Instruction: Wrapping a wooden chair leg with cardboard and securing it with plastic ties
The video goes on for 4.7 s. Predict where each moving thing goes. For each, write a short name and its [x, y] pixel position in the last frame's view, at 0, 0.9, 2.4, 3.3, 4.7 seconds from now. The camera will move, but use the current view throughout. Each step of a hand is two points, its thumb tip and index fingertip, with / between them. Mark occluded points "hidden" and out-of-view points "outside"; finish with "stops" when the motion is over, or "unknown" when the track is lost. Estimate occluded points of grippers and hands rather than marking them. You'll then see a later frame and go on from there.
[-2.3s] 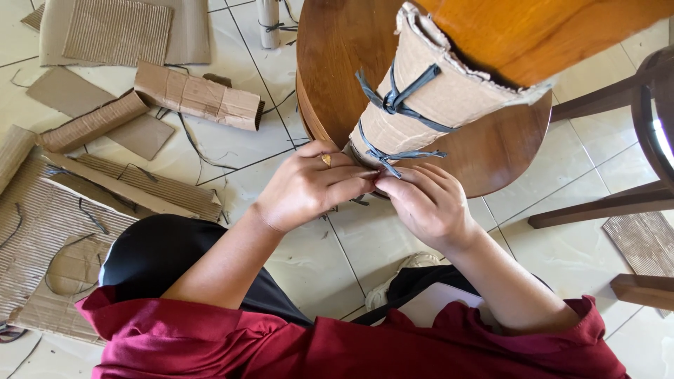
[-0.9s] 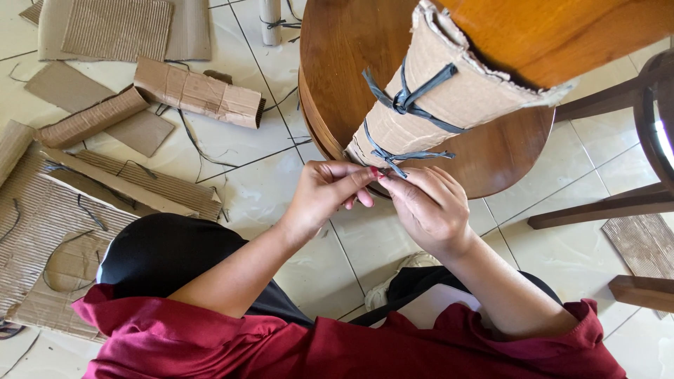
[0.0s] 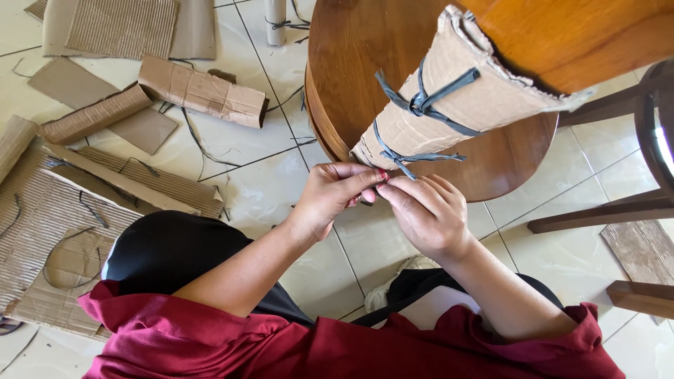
left hand: [383, 174]/[383, 177] [376, 182]/[379, 174] [369, 185]/[380, 176] [376, 183]/[380, 176] [373, 180]/[376, 178]
right hand: [398, 187]/[383, 188] [387, 179]/[384, 180] [392, 174]/[385, 171] [390, 173]/[385, 172] [382, 179]/[377, 176]

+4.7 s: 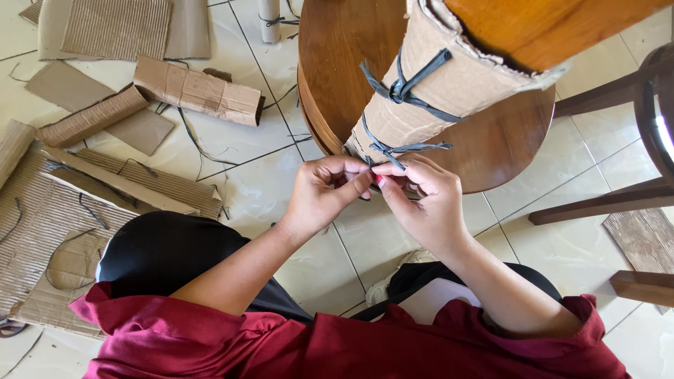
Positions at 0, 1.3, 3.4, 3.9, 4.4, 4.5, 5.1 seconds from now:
pale rolled cardboard sleeve: [118, 183] [118, 183] [118, 183] [133, 191] [138, 224] [124, 220] [376, 289]
left hand: [370, 178]/[372, 176] [358, 175]/[362, 174] [240, 254]/[223, 235] [225, 208]/[213, 206] [209, 219]/[195, 192] [220, 233]/[213, 203] [356, 300]/[388, 305]
right hand: [378, 176]/[373, 173] [386, 185]/[399, 180] unknown

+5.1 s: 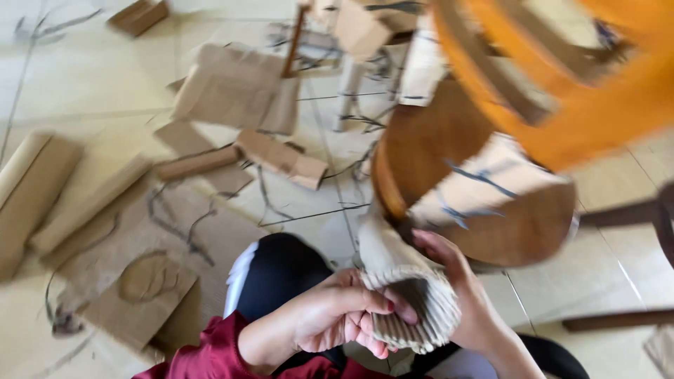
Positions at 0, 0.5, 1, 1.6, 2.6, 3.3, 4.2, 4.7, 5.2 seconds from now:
pale rolled cardboard sleeve: [403, 282] [540, 272] [496, 293] [465, 269] [492, 238] [451, 260] [333, 275] [332, 278] [332, 282]
wooden chair with cardboard-wrapped legs: [479, 168] [479, 168] [461, 170] [465, 152] [495, 110] [473, 120] stops
bare wooden chair with round seat: [648, 242] [648, 242] [648, 242] [648, 242] [648, 242] [648, 242] [648, 242] [648, 242] [652, 276]
long brown cardboard sleeve: hidden hidden hidden hidden [549, 187] [549, 187] [563, 245] [477, 266] [401, 285]
left hand: [383, 307]/[407, 317] [410, 199]/[393, 179] [415, 188]/[387, 189] [424, 162]/[406, 170] [461, 141]/[431, 113] [443, 272]/[457, 264] [341, 294]/[339, 269] unknown
right hand: [408, 305]/[425, 238] [535, 236]/[549, 229] [530, 253]/[523, 253] [513, 239]/[508, 240] [468, 254]/[472, 238] [503, 267]/[497, 255] [505, 286]/[495, 275] [581, 333]/[574, 321] [658, 320]/[644, 305]

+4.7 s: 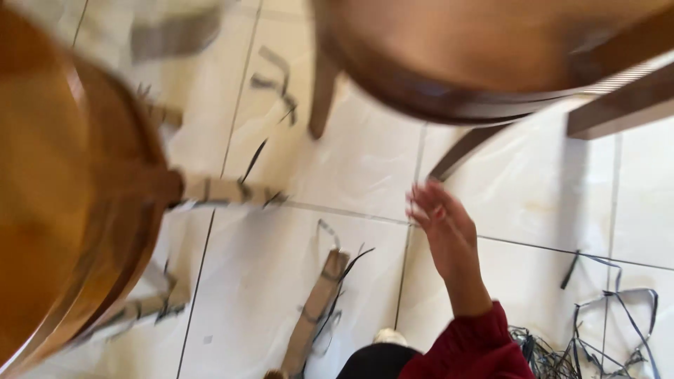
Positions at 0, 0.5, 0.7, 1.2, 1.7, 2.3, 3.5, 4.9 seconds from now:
pale rolled cardboard sleeve: [272, 360] [273, 373] [288, 331] [287, 319] [280, 348] outside outside outside
bare wooden chair with round seat: [474, 53] [462, 69] [530, 61] hidden [419, 253] [468, 332] outside hidden
long brown cardboard sleeve: [319, 237] [305, 315] [291, 281] [282, 273] [282, 300] outside outside outside
dark plastic tie loop: hidden [316, 286] [299, 254] [285, 248] [275, 280] [247, 367] outside outside
right hand: [443, 213]/[430, 187] [477, 152]/[454, 130] [497, 172]/[461, 140] [465, 220]/[442, 198] [406, 247]/[436, 181] [390, 237]/[401, 232] outside outside

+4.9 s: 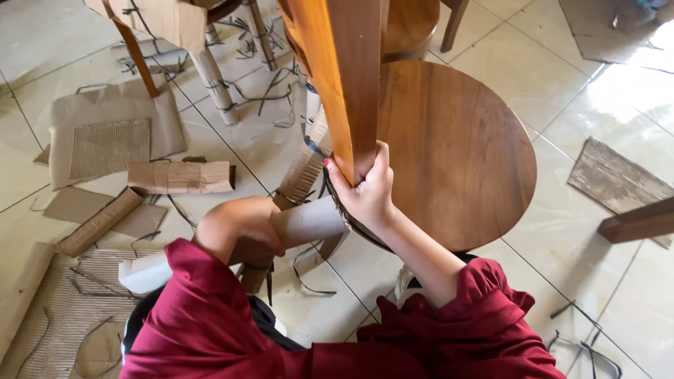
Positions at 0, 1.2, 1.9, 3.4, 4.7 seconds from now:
pale rolled cardboard sleeve: [279, 232] [279, 217] [315, 207] [309, 208] [350, 175]
bare wooden chair with round seat: [437, 153] [409, 114] [373, 108] stops
long brown cardboard sleeve: [295, 184] [279, 170] [300, 157] [308, 144] [324, 160]
dark plastic tie loop: [314, 145] [282, 131] [290, 138] [288, 98] [335, 122]
dark plastic tie strip: hidden hidden hidden [339, 165] [374, 160]
short dark plastic tie: hidden [274, 248] hidden [380, 236] [332, 272]
knotted dark plastic tie: hidden [277, 184] hidden [333, 162] [343, 179]
left hand: [283, 259]/[280, 245] [277, 235]/[272, 224] [317, 229]/[315, 214] [332, 169]/[330, 140] [323, 186]/[332, 176]
right hand: [323, 165]/[358, 145] [302, 69]/[327, 46] [328, 209]/[325, 182] [332, 178]/[339, 125] [404, 140]/[400, 139]

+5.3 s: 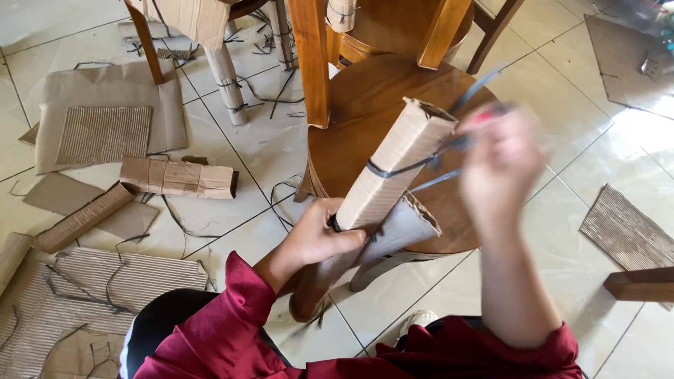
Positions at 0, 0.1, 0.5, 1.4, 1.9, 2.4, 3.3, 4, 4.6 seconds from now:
pale rolled cardboard sleeve: [388, 232] [391, 240] [361, 226] [358, 205] [372, 211] [340, 193] [303, 134] [205, 116] [356, 182]
long brown cardboard sleeve: [366, 205] [368, 210] [337, 200] [325, 180] [357, 176] [311, 161] [267, 141] [158, 141] [338, 172]
dark plastic tie loop: [405, 168] [423, 158] [401, 137] [409, 162] [415, 180] stops
dark plastic tie strip: [432, 181] [426, 186] [407, 206] [385, 166] [406, 183] [516, 156] [470, 217] stops
short dark plastic tie: [314, 314] [304, 331] [290, 320] [327, 307] [292, 300] [301, 303] [340, 250] [410, 189] [446, 149]
knotted dark plastic tie: [354, 217] [352, 218] [345, 221] [347, 191] [353, 202] hidden hidden hidden [358, 197]
left hand: [357, 239]/[366, 223] [355, 246]/[368, 231] [335, 222]/[332, 216] [335, 199]/[328, 205] [348, 209]/[349, 205] [317, 182]/[323, 179] [286, 149]/[284, 150] [208, 143]/[164, 132] [367, 214]/[347, 159]
right hand: [479, 119]/[469, 124] [546, 97]/[534, 98] [446, 173]/[459, 191] [393, 173]/[394, 152] [415, 137]/[400, 143] [522, 129]/[509, 123] [352, 246]/[351, 239] [427, 175]/[426, 161] [375, 179]/[379, 167]

